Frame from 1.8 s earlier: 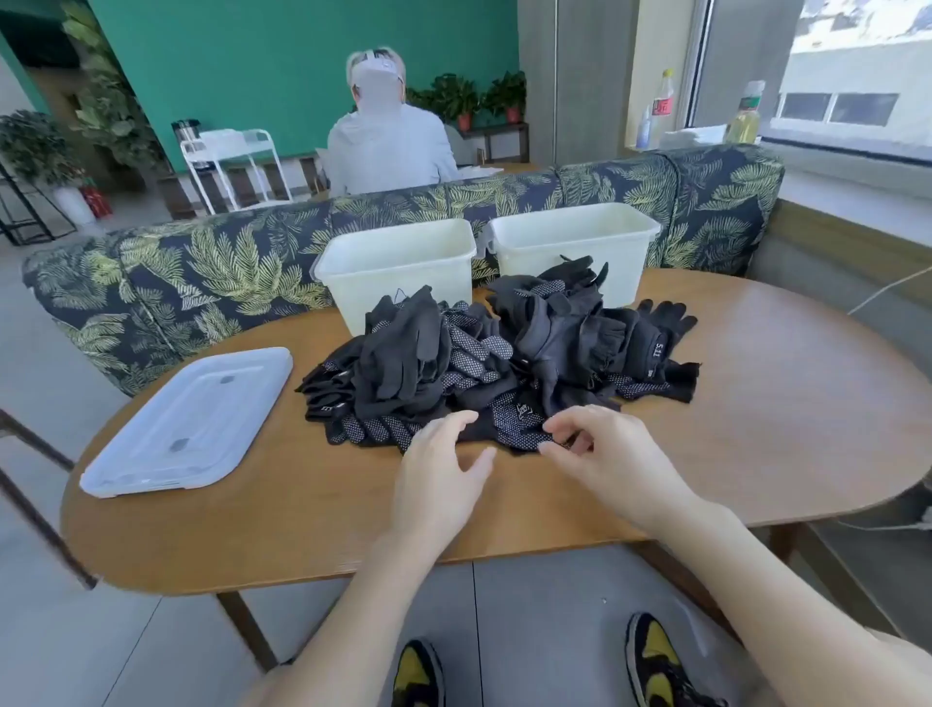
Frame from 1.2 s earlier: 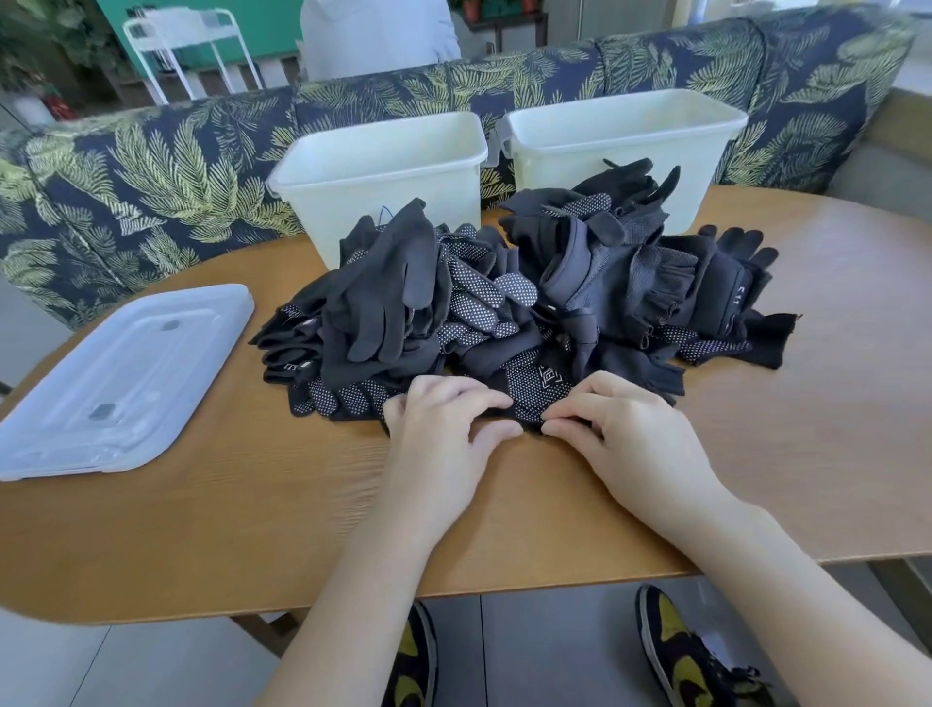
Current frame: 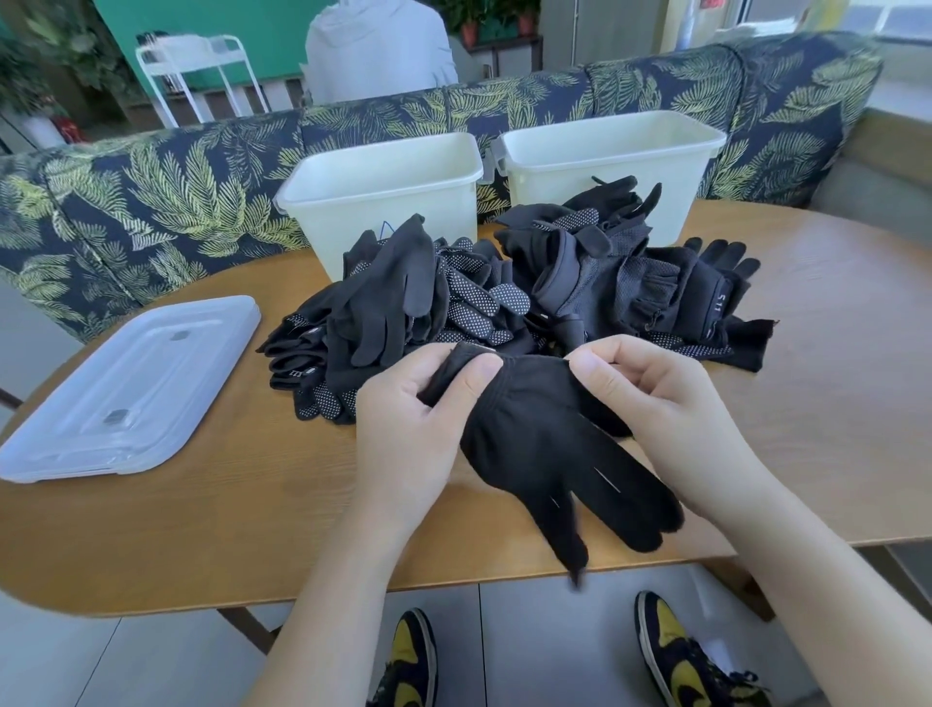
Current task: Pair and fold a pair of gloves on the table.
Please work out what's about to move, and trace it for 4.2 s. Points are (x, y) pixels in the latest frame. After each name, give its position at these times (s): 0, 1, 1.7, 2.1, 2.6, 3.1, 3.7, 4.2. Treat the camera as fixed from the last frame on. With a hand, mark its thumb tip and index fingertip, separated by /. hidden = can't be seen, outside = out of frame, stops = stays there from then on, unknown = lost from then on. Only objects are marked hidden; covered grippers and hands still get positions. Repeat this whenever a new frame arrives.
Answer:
black knit glove with dotted palm: (542, 434) (553, 477) (553, 493) (543, 502) stops
black knit glove with dotted palm: (390, 296) (390, 296) (390, 296) (390, 296) (382, 292) (378, 304) (391, 350) (409, 340)
left hand: (483, 362)/(483, 376) (543, 396)/(533, 353) (535, 470)/(525, 421) (487, 421)/(481, 390) (378, 352)/(378, 338) (406, 375)/(406, 355) (409, 428)/(402, 417) (389, 356)/(394, 342)
right hand: (575, 360)/(560, 377) (598, 469)/(633, 468) (576, 488)/(580, 463) (557, 456)/(560, 440) (470, 400)/(472, 401) (483, 407)/(479, 409) (469, 414)/(473, 395) (493, 379)/(494, 368)

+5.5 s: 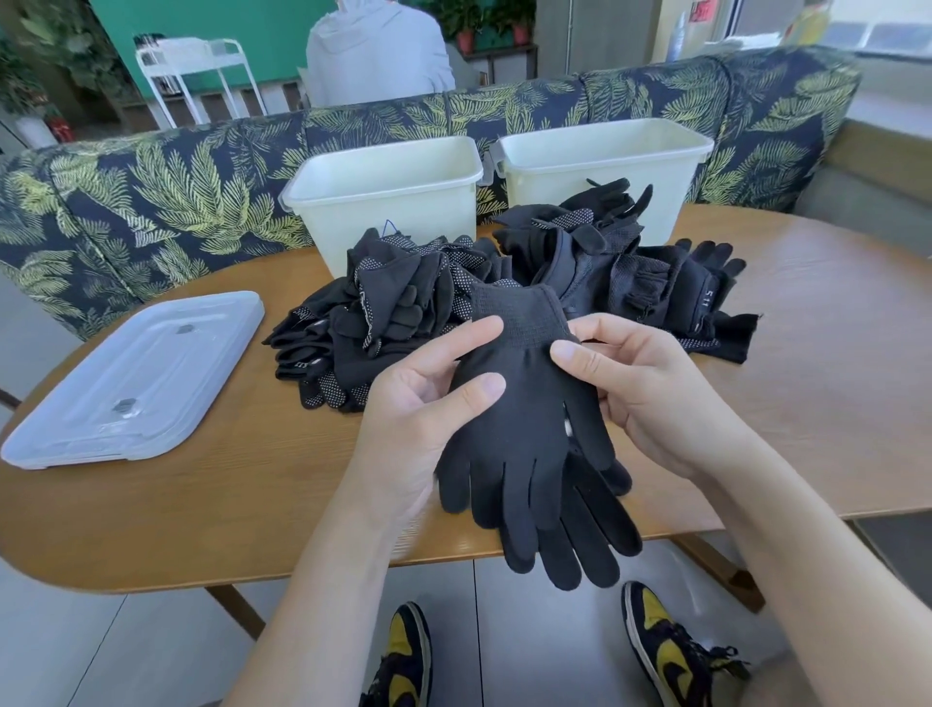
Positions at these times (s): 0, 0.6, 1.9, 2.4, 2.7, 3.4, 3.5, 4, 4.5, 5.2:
black knit glove with dotted palm: (580, 525) (580, 525) (580, 525) (580, 525) (567, 558) (572, 563) (581, 571) hidden hidden hidden
black knit glove with dotted palm: (520, 408) (553, 422) (556, 465) (548, 470) (548, 470) (552, 445) (552, 441) (599, 314) (623, 215) (595, 259)
left hand: (507, 389)/(499, 328) (538, 415)/(532, 352) (521, 425)/(517, 379) (507, 408)/(517, 382) (510, 409)/(519, 378) (522, 368)/(496, 347) (527, 352)/(509, 331) (563, 161)/(554, 184) outside/(566, 21) outside
right hand: (561, 349)/(555, 350) (583, 378)/(560, 364) (577, 436)/(570, 431) (539, 393)/(538, 383) (528, 397)/(532, 349) (550, 367)/(580, 362) (559, 360)/(588, 358) (641, 180)/(642, 196) outside (672, 80)/(598, 46)

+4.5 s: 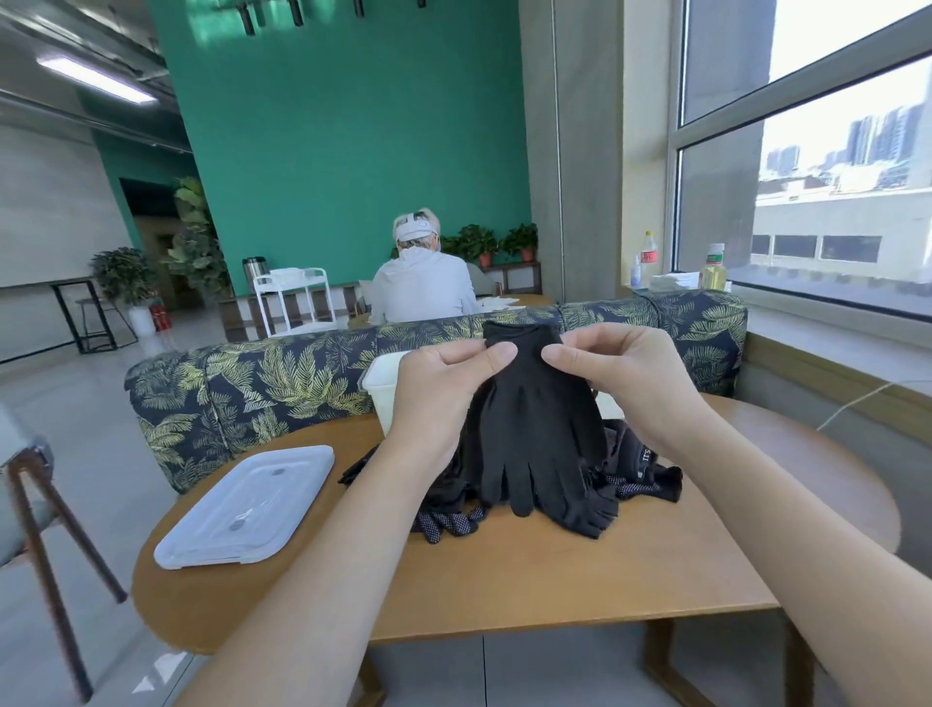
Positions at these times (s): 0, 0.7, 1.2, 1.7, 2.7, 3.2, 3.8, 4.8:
black knit glove with dotted palm: (533, 466) (528, 494) (524, 563) (528, 585) (536, 557) (536, 557) (533, 563) (382, 573)
black knit glove with dotted palm: (530, 415) (523, 430) (518, 496) (524, 544) (536, 581) (546, 588) (537, 594) (378, 600)
left hand: (511, 353)/(510, 355) (516, 341)/(498, 331) (507, 424)/(505, 405) (502, 482)/(514, 472) (510, 551)/(526, 536) (536, 597)/(539, 592) (517, 573)/(527, 555) (365, 563)/(367, 521)
right hand: (549, 353)/(555, 354) (537, 379)/(521, 362) (528, 505)/(512, 494) (535, 561)/(551, 539) (573, 562)/(568, 575) (592, 541)/(586, 551) (540, 563)/(536, 537) (402, 566)/(406, 546)

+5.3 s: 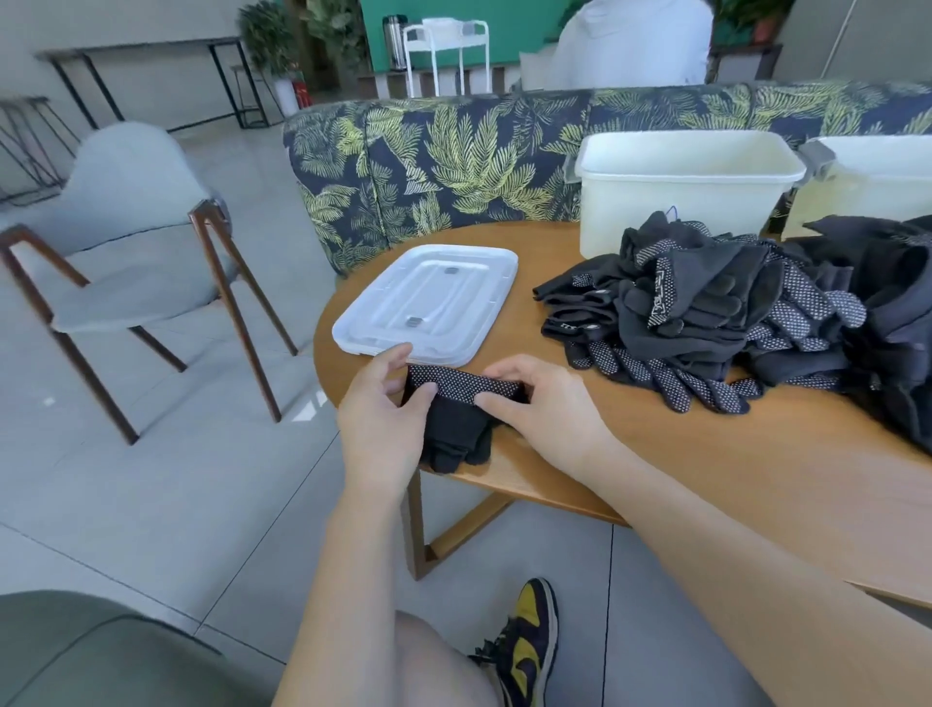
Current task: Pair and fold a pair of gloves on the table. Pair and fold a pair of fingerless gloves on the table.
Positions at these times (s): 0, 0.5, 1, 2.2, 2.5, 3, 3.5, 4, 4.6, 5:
black knit glove with dotted palm: (457, 404) (440, 395) stops
black knit glove with dotted palm: (454, 433) (433, 417) stops
black fingerless glove: (896, 396) (896, 396) (896, 396) (917, 421) (910, 457) (863, 484) (870, 476) (894, 426) (890, 461) (883, 485)
left hand: (428, 380)/(407, 341) (394, 369)/(385, 341) (604, 382)/(615, 346) (895, 423)/(914, 366) (917, 430)/(925, 392) (833, 417)/(849, 382) (853, 407)/(876, 366) (868, 381)/(882, 351) (890, 528)/(874, 489) (878, 479)/(859, 453)
right hand: (481, 396)/(484, 374) (470, 387)/(487, 350) (676, 432)/(677, 417) outside (912, 485)/outside (928, 477)/outside outside/(926, 456) outside (922, 443)/(919, 412) (868, 484)/(882, 423)

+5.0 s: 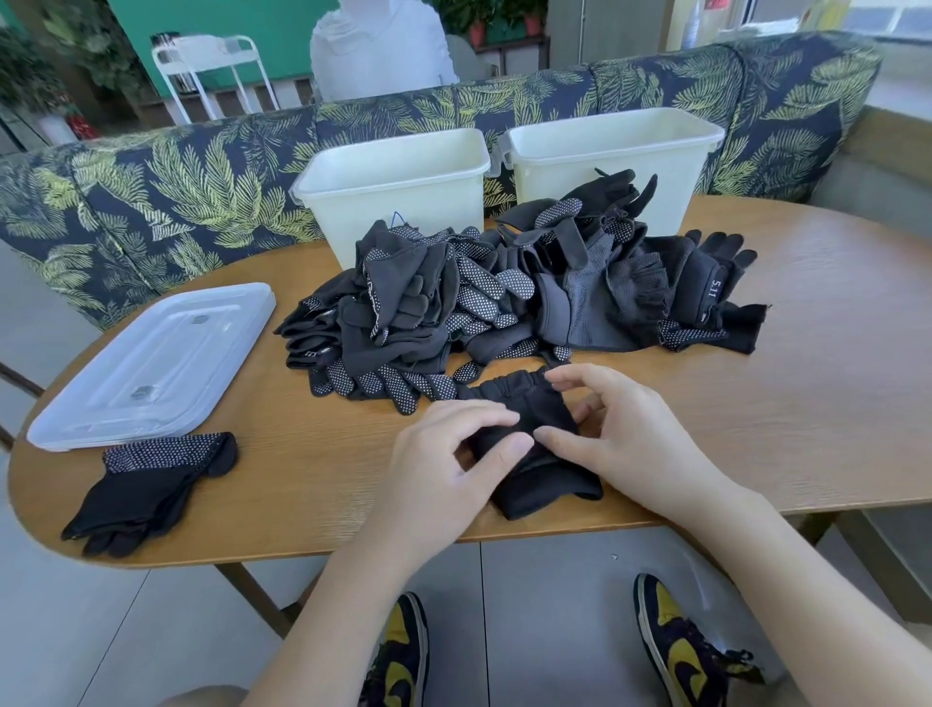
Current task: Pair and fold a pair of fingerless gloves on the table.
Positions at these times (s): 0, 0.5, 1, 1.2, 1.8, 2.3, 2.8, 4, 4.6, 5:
black fingerless glove: (527, 442) (543, 437) stops
black fingerless glove: (597, 303) (597, 303) (597, 303) (597, 303) (591, 284) (584, 298) (577, 301) (554, 306) (535, 388) (539, 403)
left hand: (522, 437)/(517, 416) (553, 462)/(550, 410) (570, 470)/(549, 395) (570, 458)/(549, 391) (516, 358)/(515, 343) (520, 364)/(521, 351) (548, 371)/(537, 325) (516, 368)/(515, 328) (531, 458)/(534, 434) (543, 469)/(545, 449)
right hand: (539, 437)/(544, 380) (591, 430)/(574, 346) (589, 427)/(572, 423) (590, 421)/(575, 419) (550, 316)/(576, 302) (573, 317)/(574, 324) (603, 324)/(603, 324) (560, 323)/(585, 254) (614, 303)/(555, 348) (607, 319)/(561, 369)

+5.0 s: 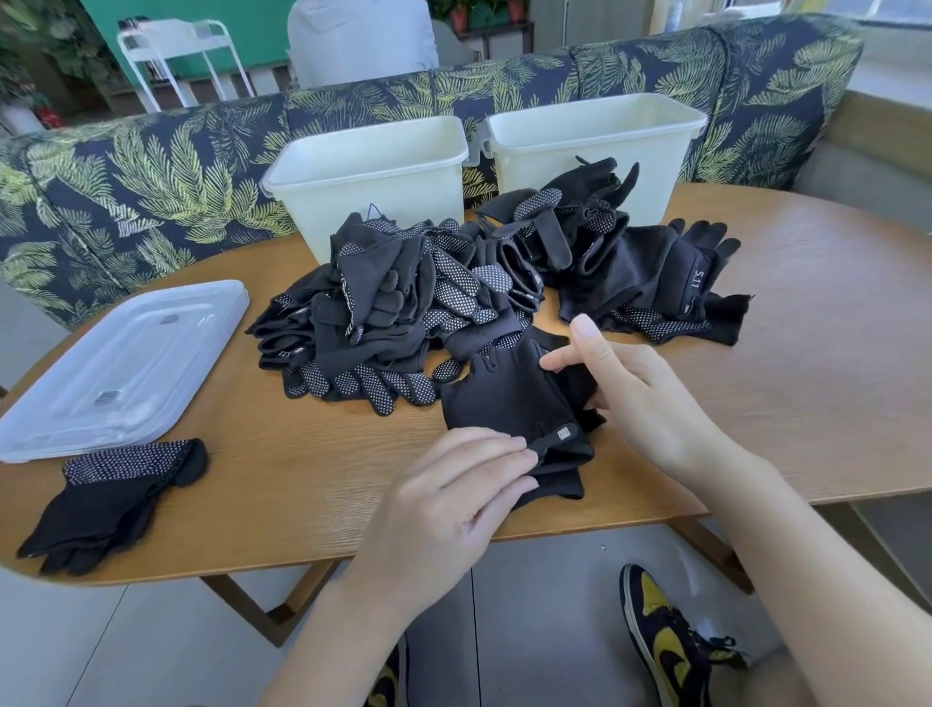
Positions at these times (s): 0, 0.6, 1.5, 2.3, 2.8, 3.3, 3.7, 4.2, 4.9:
black fingerless glove: (556, 481) (556, 481) (556, 481) (556, 481) (556, 481) (531, 526) (659, 501) (884, 439) outside
black fingerless glove: (517, 404) (520, 409) (503, 434) (505, 434) (498, 441) (522, 448) (640, 430) (877, 379) outside
left hand: (523, 470)/(524, 449) (522, 480)/(519, 460) (474, 408)/(465, 374) (465, 390)/(474, 365) (450, 415)/(461, 389) (506, 471)/(506, 449) (642, 470)/(616, 429) (866, 417)/(833, 385) (928, 289)/(888, 276)
right hand: (586, 314)/(541, 366) (593, 315)/(550, 365) (514, 459)/(510, 426) (518, 448)/(513, 420) (513, 468)/(511, 436) (539, 484)/(531, 441) (663, 459)/(641, 421) (901, 412)/(876, 378) outside

